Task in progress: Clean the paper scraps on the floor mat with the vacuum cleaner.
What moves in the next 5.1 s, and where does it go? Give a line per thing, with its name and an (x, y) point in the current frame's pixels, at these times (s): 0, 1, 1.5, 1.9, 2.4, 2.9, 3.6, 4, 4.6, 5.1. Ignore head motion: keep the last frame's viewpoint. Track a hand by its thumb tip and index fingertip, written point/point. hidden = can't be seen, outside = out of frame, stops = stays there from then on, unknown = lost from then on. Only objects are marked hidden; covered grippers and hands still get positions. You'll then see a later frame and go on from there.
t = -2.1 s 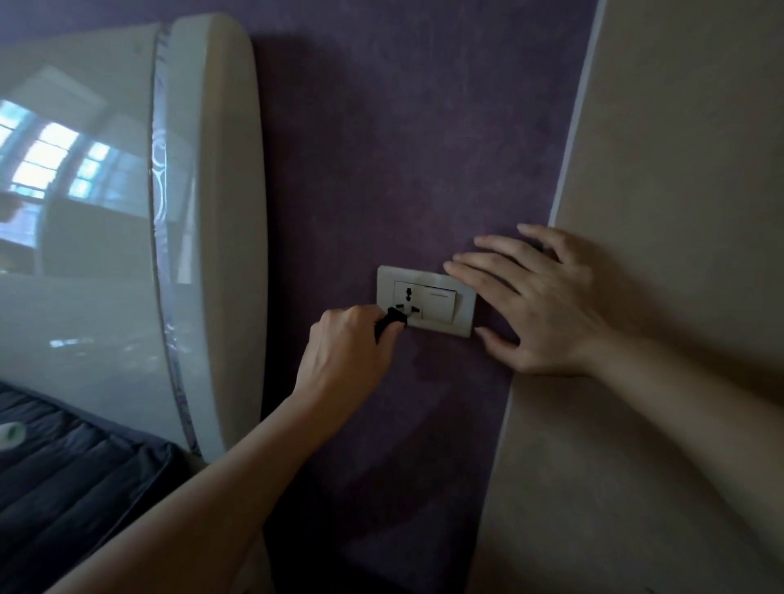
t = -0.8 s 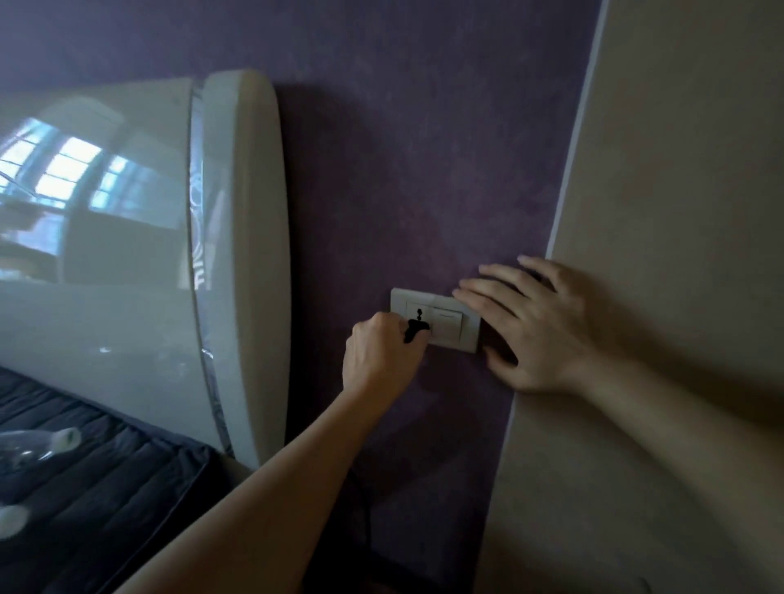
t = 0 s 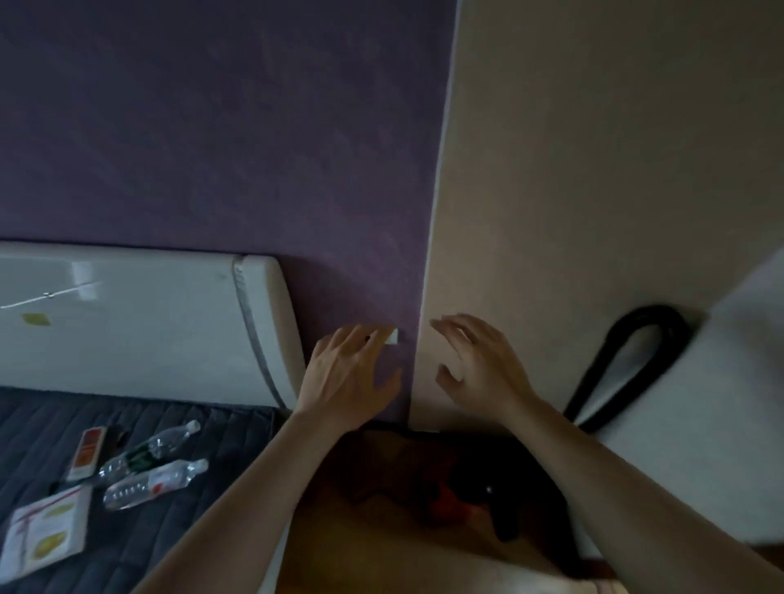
black vacuum cleaner wand with hose and floor nozzle: (581, 397) (581, 397) (585, 406) (589, 412) (602, 505) outside outside outside outside outside
left hand: (396, 374)/(387, 331) (608, 383)/(608, 347) (626, 363)/(621, 344) (597, 374)/(625, 353) (583, 413)/(600, 395) (597, 587)/(606, 549) outside outside outside outside
right hand: (443, 371)/(437, 331) (633, 389)/(640, 362) (590, 371)/(601, 365) (588, 379)/(592, 370) (589, 431)/(589, 425) (606, 591)/(603, 573) outside outside outside outside

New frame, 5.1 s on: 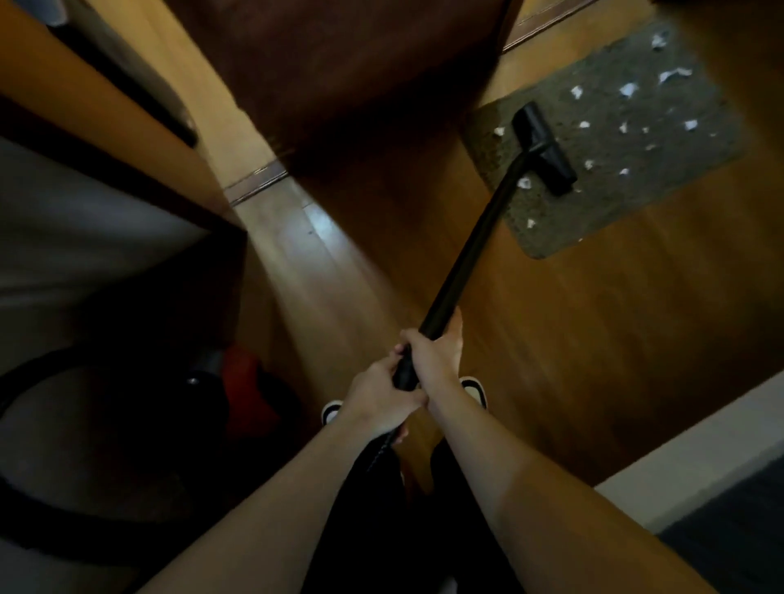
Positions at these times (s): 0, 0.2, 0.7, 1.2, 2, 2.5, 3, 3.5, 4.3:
black vacuum cleaner wand with hose and floor nozzle: (462, 272) (465, 269) (438, 300) (420, 325) (415, 326) (422, 320) (443, 283) (509, 218) (528, 186)
left hand: (426, 395)/(419, 366) (412, 389)/(413, 392) (281, 439)/(291, 452) (274, 457)/(238, 459) (287, 447)/(234, 450) (286, 441)/(228, 443) (372, 387)/(355, 358) (481, 324)/(475, 320) (498, 291)/(482, 283)
right hand: (404, 334)/(451, 302) (410, 341)/(453, 308) (397, 369)/(437, 341) (396, 379)/(424, 355) (394, 379)/(416, 354) (398, 379)/(425, 353) (405, 346)/(436, 329) (464, 276)/(498, 251) (476, 250)/(515, 227)

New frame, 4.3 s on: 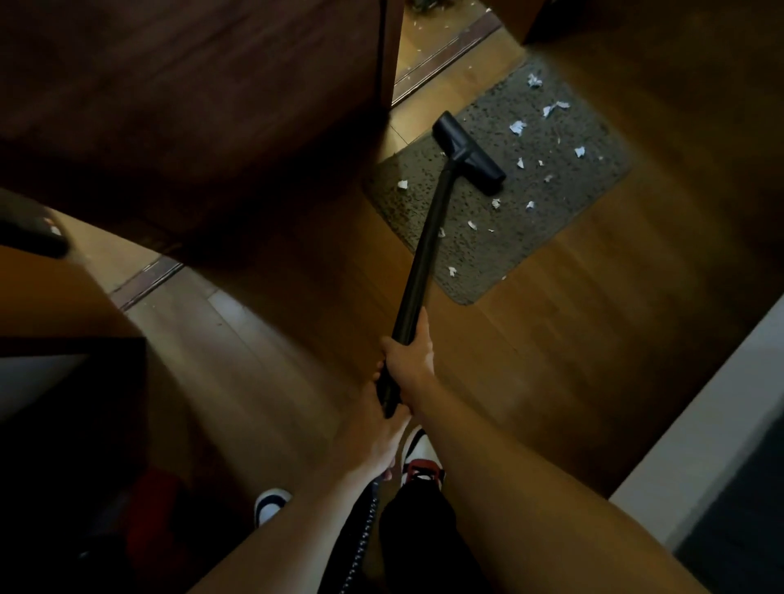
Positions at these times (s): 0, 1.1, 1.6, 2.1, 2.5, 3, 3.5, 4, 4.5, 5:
black vacuum cleaner wand with hose and floor nozzle: (421, 267) (320, 336) (437, 276) (479, 267) (417, 291) (337, 360) (386, 355) (483, 307) (479, 310) (365, 379)
left hand: (407, 397)/(392, 383) (274, 508)/(268, 464) unknown
right hand: (383, 342)/(422, 304) (275, 414)/(329, 370) (398, 342)/(433, 306) (440, 325)/(471, 292) (377, 356)/(420, 319) (288, 433)/(346, 387) (332, 431)/(384, 391) (432, 373)/(470, 338) (427, 378)/(471, 342) (307, 455)/(367, 413)

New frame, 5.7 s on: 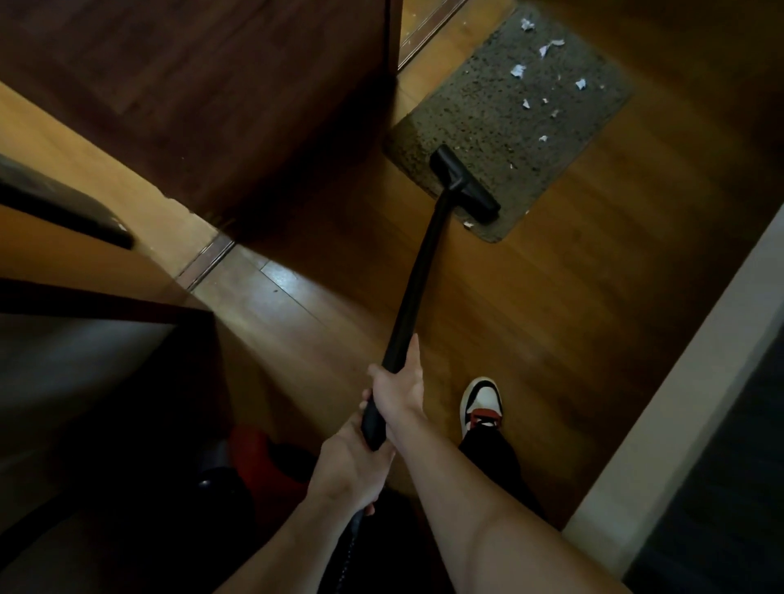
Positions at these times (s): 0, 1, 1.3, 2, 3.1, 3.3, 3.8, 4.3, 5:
black vacuum cleaner wand with hose and floor nozzle: (413, 294) (502, 248) (463, 302) (435, 337) (569, 176) (562, 178) (499, 222) (422, 228) (513, 131)
left hand: (396, 432)/(377, 421) (504, 370)/(493, 383) (453, 440)/(440, 445) (414, 491)/(397, 480) (557, 278)/(554, 281) (550, 282)/(547, 284) (486, 333)/(479, 346) (409, 352)/(392, 367) (502, 234)/(496, 243)
right hand: (371, 373)/(414, 334) (464, 320)/(498, 286) (421, 378)/(459, 340) (387, 418)/(434, 372) (526, 239)/(554, 214) (520, 241)/(550, 215) (456, 290)/(491, 260) (380, 304)/(423, 273) (475, 197)/(508, 173)

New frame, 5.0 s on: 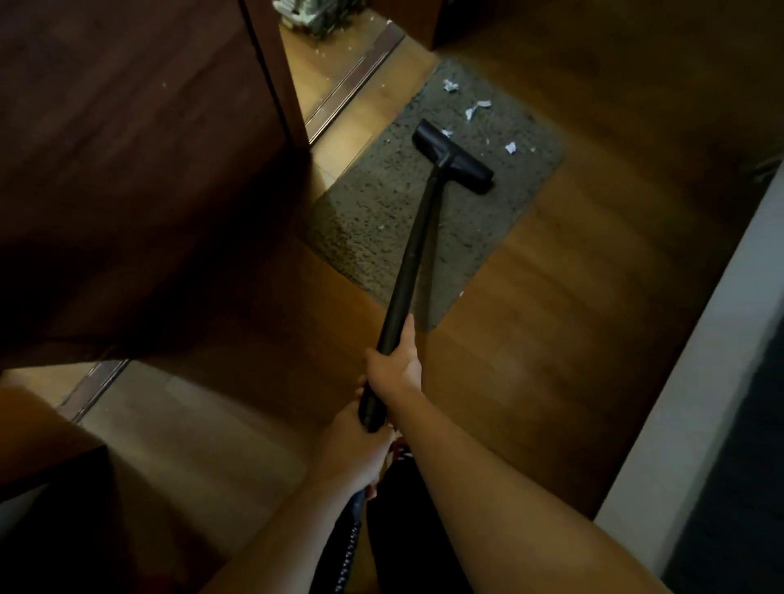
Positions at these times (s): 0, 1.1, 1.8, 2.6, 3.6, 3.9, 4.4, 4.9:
black vacuum cleaner wand with hose and floor nozzle: (407, 276) (387, 299) (346, 311) (441, 204) (372, 302) (404, 297) (477, 228) (493, 218)
left hand: (393, 419)/(386, 432) (357, 452)/(347, 471) (314, 469)/(302, 488) (425, 321)/(421, 325) (328, 447)/(318, 461) (359, 436)/(353, 445) (447, 349)/(440, 358) (467, 329)/(461, 336)
right hand: (369, 354)/(411, 312) (346, 377)/(373, 351) (306, 397)/(321, 389) (406, 274)/(422, 268) (320, 376)/(344, 362) (353, 372)/(370, 361) (431, 298)/(444, 290) (450, 279)/(464, 273)

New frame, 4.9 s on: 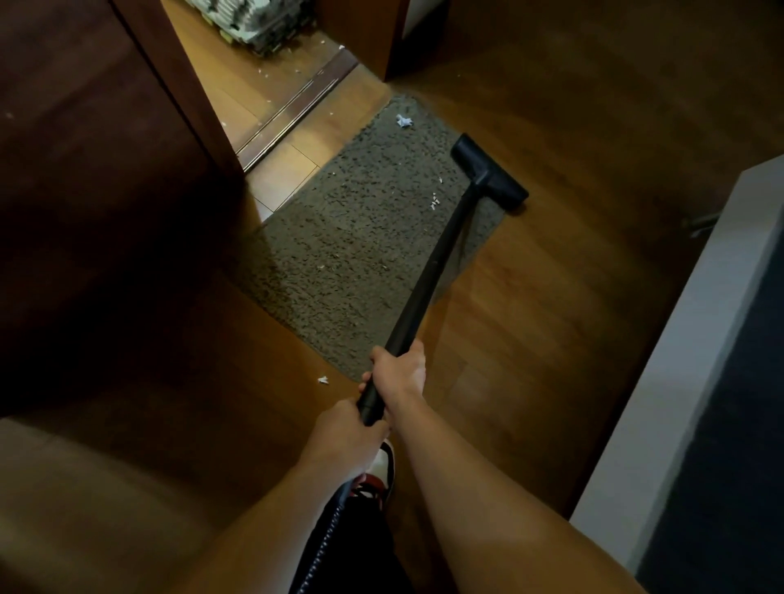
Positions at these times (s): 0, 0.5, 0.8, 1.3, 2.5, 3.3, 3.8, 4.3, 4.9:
black vacuum cleaner wand with hose and floor nozzle: (424, 288) (343, 349) (280, 409) (278, 346) (327, 241) (296, 397) (402, 295) (421, 264) (289, 409)
left hand: (386, 421)/(378, 429) (301, 522)/(285, 546) outside (248, 523)/(238, 548) (297, 398)/(293, 411) outside (365, 451)/(359, 466) (391, 412)/(381, 424) outside
right hand: (375, 353)/(392, 344) (289, 431)/(309, 419) (224, 493)/(253, 470) (235, 433)/(261, 411) (284, 325)/(307, 311) (227, 488)/(254, 467) (353, 377)/(367, 365) (373, 342)/(390, 332) (230, 502)/(255, 481)

